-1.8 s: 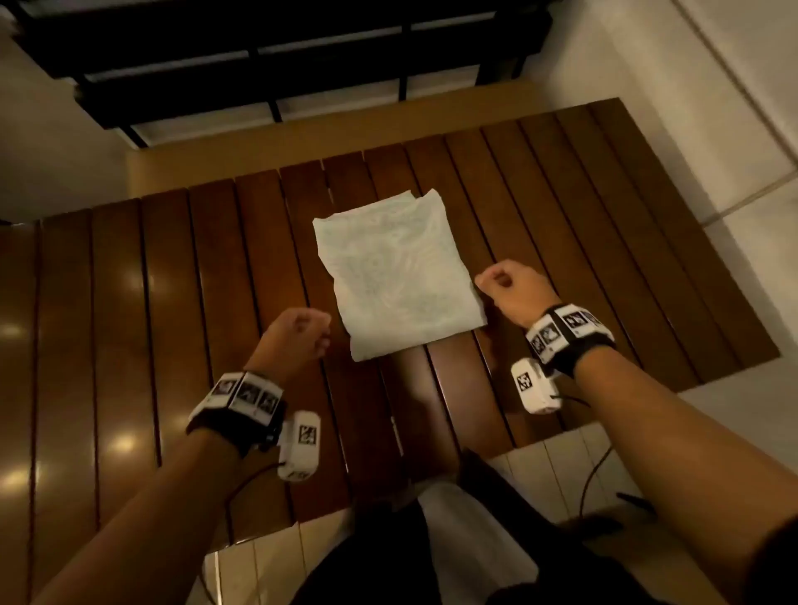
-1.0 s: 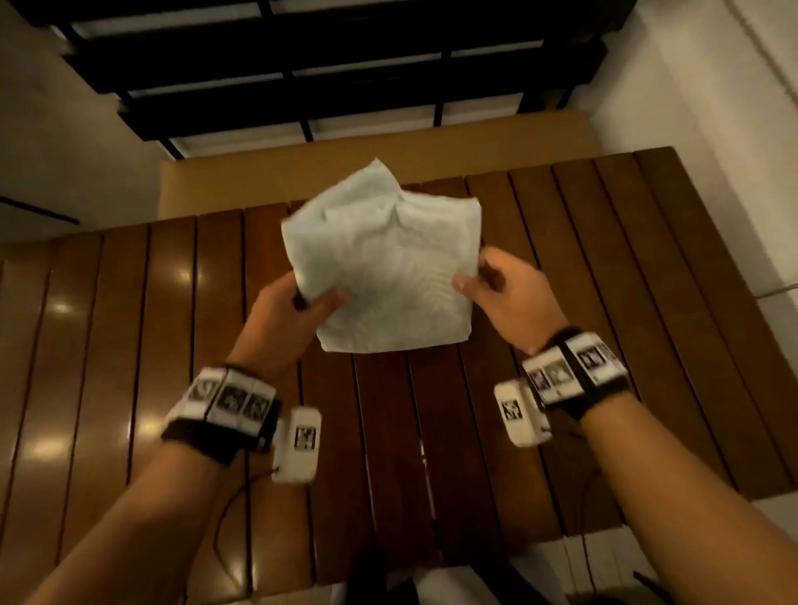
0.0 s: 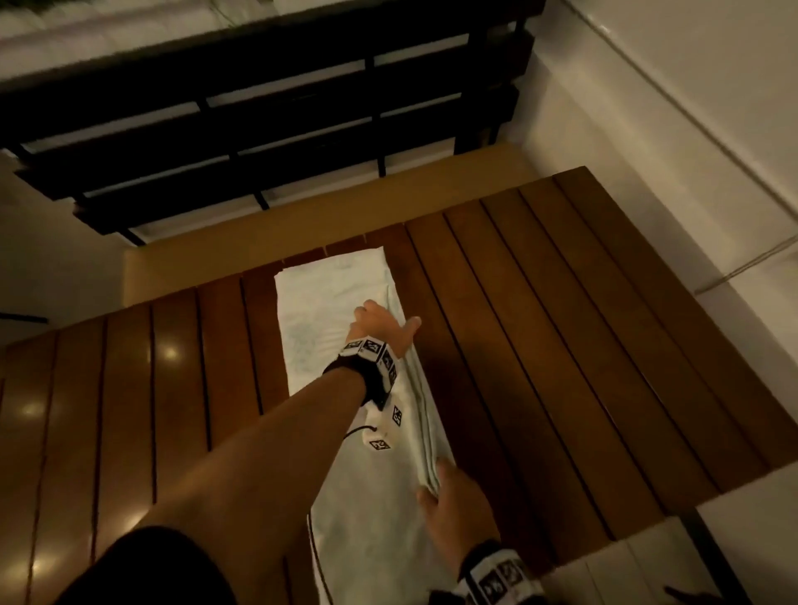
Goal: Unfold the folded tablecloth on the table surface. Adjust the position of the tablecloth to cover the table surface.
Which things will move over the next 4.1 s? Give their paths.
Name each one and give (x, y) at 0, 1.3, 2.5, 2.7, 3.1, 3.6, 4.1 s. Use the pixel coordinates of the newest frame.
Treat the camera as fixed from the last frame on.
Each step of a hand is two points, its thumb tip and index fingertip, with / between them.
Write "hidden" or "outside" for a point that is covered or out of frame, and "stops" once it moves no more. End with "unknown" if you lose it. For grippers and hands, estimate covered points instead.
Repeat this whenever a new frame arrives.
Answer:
pale blue leaf-patterned tablecloth: (355, 418) (288, 428) (370, 364) (372, 394) (358, 400) (322, 422) (328, 417)
left hand: (416, 318)/(371, 311) (234, 361)/(225, 352) (460, 341)/(462, 335) (342, 447)/(346, 438) (162, 573)/(188, 527) (175, 539)/(184, 520) (238, 476)/(249, 424)
right hand: (417, 479)/(432, 455) (242, 511)/(297, 478) (565, 396)/(571, 384) (574, 412)/(591, 386) (442, 508)/(428, 494) (306, 543)/(286, 538) (328, 446)/(347, 386)

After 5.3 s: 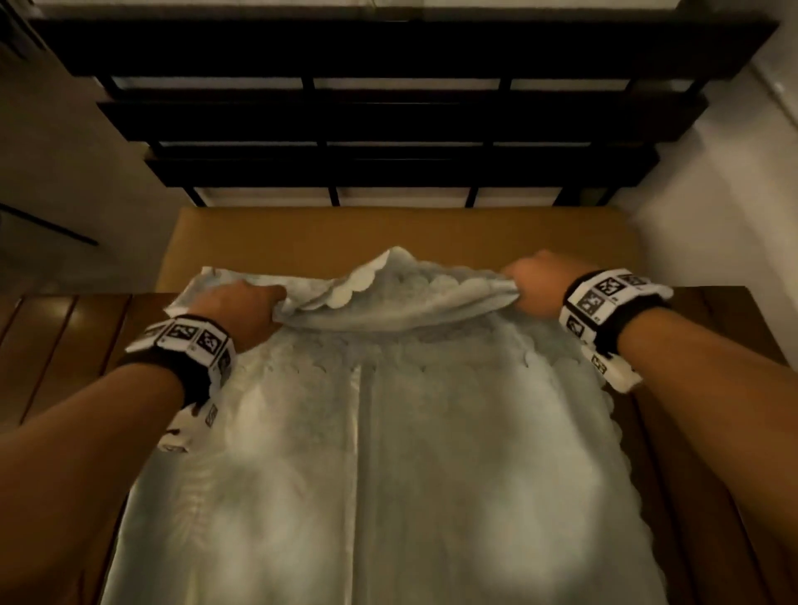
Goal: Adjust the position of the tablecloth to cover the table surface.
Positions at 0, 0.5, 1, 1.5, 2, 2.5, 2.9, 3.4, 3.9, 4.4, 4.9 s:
pale blue leaf-patterned tablecloth: (393, 437) (390, 390) (383, 431) (382, 451) (386, 533) outside outside (366, 579) (349, 587) (356, 541) (373, 468)
left hand: (285, 312)/(277, 305) (271, 269)/(246, 231) (281, 405)/(259, 346) (283, 429)/(265, 341) outside outside outside outside outside (137, 541)/(119, 534) (180, 325)/(172, 346)
right hand: (515, 296)/(516, 302) (513, 249)/(521, 207) (458, 394)/(476, 330) (470, 415)/(459, 395) outside outside outside outside outside (610, 594)/(637, 593) (556, 341)/(572, 357)

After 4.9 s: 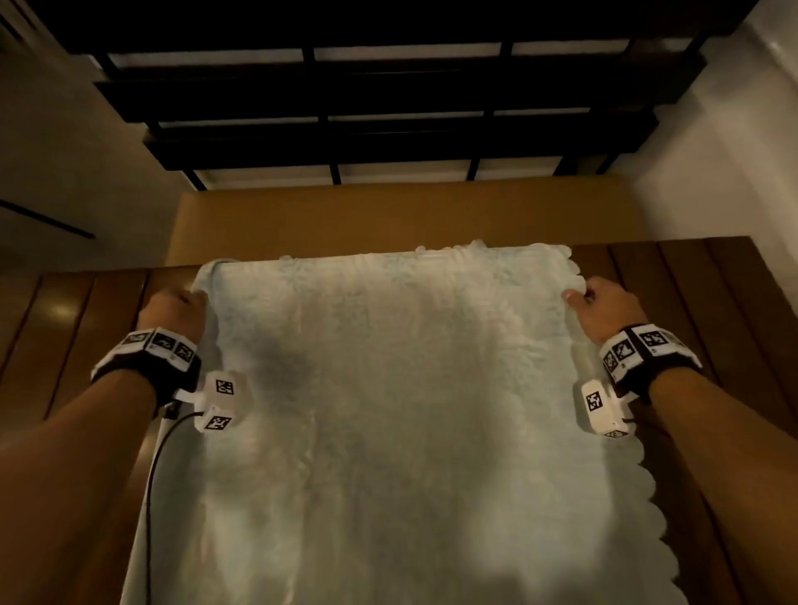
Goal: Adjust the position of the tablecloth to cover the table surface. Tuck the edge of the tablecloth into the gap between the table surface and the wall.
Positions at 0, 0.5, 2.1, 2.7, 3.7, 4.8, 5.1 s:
pale blue leaf-patterned tablecloth: (397, 424) (387, 450) (388, 471) (300, 468) (258, 456) (269, 463) (269, 463)
left hand: (202, 294)/(195, 316) (267, 334)/(239, 312) (132, 347)/(133, 342) outside outside outside outside
right hand: (570, 293)/(585, 307) (587, 387)/(605, 392) outside outside outside (200, 590)/(236, 601) (254, 290)/(270, 277)

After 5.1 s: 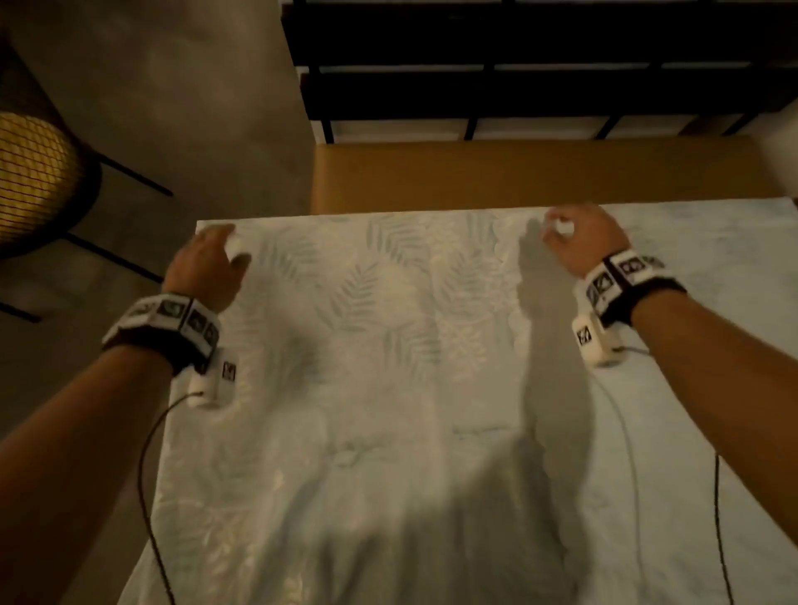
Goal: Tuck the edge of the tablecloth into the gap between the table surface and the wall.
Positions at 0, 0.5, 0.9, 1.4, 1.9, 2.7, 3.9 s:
pale blue leaf-patterned tablecloth: (468, 399) (442, 407) (463, 421) (507, 470) (397, 503) (393, 459) (446, 403)
left hand: (246, 257)/(229, 231) (250, 212)/(252, 211) (260, 506)/(264, 474) outside outside outside (114, 459)/(115, 475)
right hand: (544, 233)/(548, 222) (535, 208)/(538, 201) (497, 462)/(497, 440) outside outside outside (172, 395)/(194, 372)

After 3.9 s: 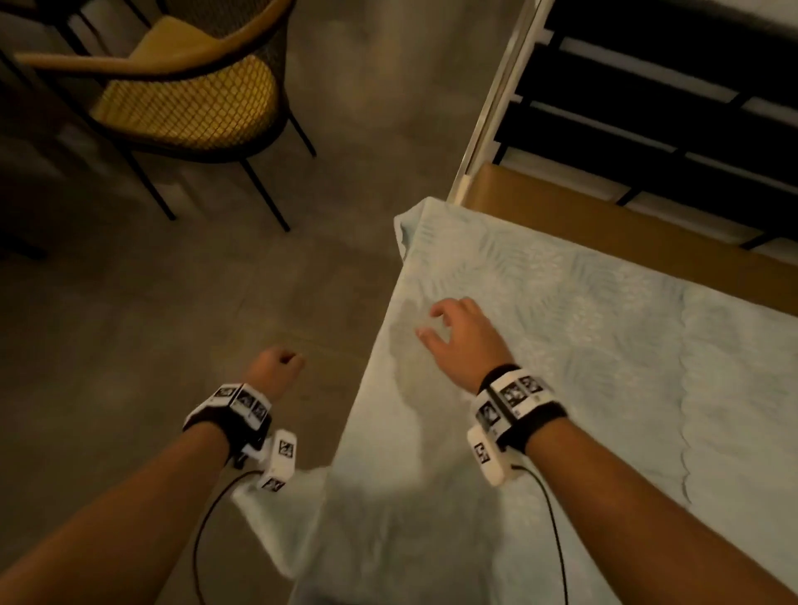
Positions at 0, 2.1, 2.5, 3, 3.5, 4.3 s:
pale blue leaf-patterned tablecloth: (586, 412) (586, 412) (661, 484) (670, 471) (689, 484) outside
left hand: (301, 362)/(299, 375) (386, 299)/(388, 309) (632, 405)/(638, 412) (746, 390)/(718, 398) outside outside
right hand: (420, 330)/(430, 319) (636, 495)/(646, 487) (709, 586)/(708, 585) outside outside outside

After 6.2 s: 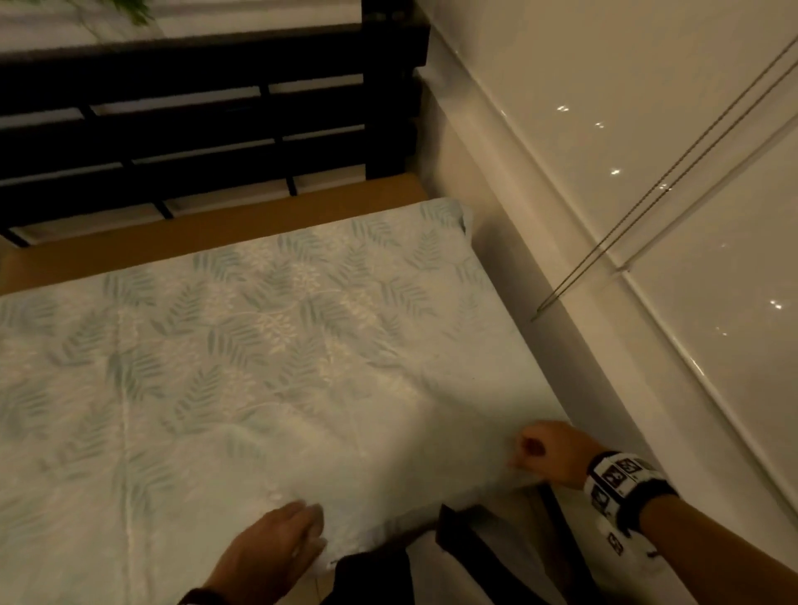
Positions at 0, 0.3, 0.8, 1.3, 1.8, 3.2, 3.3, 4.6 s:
pale blue leaf-patterned tablecloth: (268, 399) (268, 399) (336, 354) (362, 342) (360, 368) (363, 372) (362, 372) (383, 383)
left hand: (324, 536)/(313, 537) (318, 340)/(317, 339) (340, 217)/(334, 220) (436, 186)/(414, 190) (451, 195)/(444, 202) (454, 196)/(448, 200) (453, 196)/(449, 200) (461, 199)/(453, 192)
right hand: (509, 464)/(532, 464) (478, 300)/(482, 300) (429, 198)/(430, 200) (468, 211)/(471, 208) (442, 220)/(446, 219) (465, 226)/(474, 240) (453, 232)/(466, 230) (499, 295)/(498, 300)

